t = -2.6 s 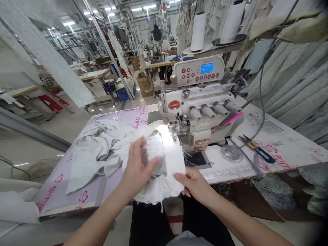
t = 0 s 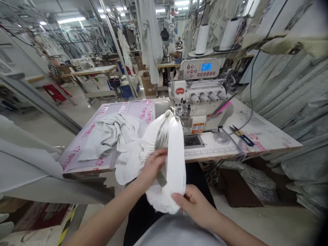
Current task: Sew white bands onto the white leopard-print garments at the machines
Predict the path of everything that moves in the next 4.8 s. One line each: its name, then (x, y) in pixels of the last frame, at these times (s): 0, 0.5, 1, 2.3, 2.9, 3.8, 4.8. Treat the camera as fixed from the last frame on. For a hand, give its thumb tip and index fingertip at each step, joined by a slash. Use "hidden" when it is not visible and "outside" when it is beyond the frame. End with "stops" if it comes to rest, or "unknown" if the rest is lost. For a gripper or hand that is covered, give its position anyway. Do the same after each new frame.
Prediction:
white leopard-print garment with white band: (143, 150) (144, 141) (146, 131) (146, 144) (147, 139) (141, 128) (144, 143)
left hand: (168, 160)/(169, 156) (147, 137)/(150, 140) (147, 111)/(148, 113) (172, 157)/(170, 159) (152, 128)/(152, 133) (169, 138)/(169, 143) (161, 147)/(157, 151)
right hand: (173, 193)/(178, 206) (174, 183)/(182, 196) (175, 149)/(178, 157) (176, 189)/(184, 204) (175, 173)/(183, 184) (174, 130)/(179, 138) (175, 189)/(184, 205)

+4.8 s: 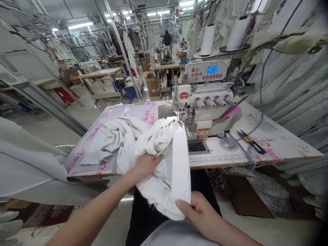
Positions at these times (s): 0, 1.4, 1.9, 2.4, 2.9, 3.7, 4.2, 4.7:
white leopard-print garment with white band: (146, 150) (145, 140) (148, 164) (151, 163) (151, 154) (147, 138) (139, 136) (145, 146)
left hand: (164, 154)/(160, 157) (173, 161)/(166, 165) (171, 242)/(173, 245) (167, 245)/outside unknown
right hand: (178, 204)/(188, 221) (179, 142)/(184, 149) (172, 187)/(176, 196) (171, 202)/(173, 209) (181, 210)/(185, 224) (178, 160)/(181, 169) (176, 142)/(175, 148) (175, 179)/(177, 191)

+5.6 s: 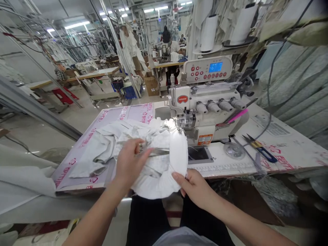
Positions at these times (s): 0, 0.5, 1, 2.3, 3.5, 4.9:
white leopard-print garment with white band: (141, 150) (143, 153) (137, 152) (138, 146) (140, 170) (138, 162)
right hand: (174, 174)/(182, 190) (181, 132)/(186, 147) (175, 168)/(182, 184) (174, 167)/(177, 182) (165, 138)/(170, 155) (169, 194)/(175, 216)

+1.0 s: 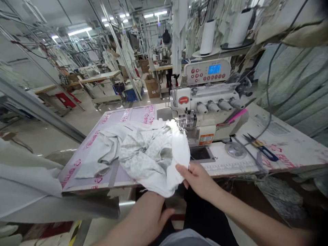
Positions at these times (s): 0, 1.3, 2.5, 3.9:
white leopard-print garment with white band: (141, 150) (141, 145) (145, 166) (141, 161)
left hand: (172, 205)/(171, 206) (150, 153)/(150, 154) (191, 179)/(187, 160) (101, 134)/(98, 134)
right hand: (177, 165)/(184, 181) (176, 165)/(179, 180) (168, 135)/(173, 151) (172, 191)/(178, 212)

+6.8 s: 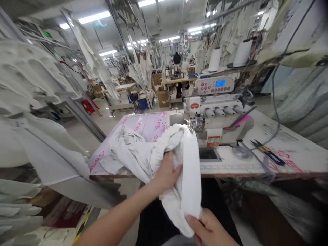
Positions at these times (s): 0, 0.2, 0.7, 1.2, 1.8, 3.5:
white leopard-print garment with white band: (154, 157) (158, 160) (161, 151) (161, 140) (157, 138) (140, 142)
left hand: (180, 169)/(177, 158) (171, 161)/(168, 166) (162, 144)/(164, 149) (162, 128)/(165, 131) (186, 152)/(191, 137) (171, 141)/(174, 138)

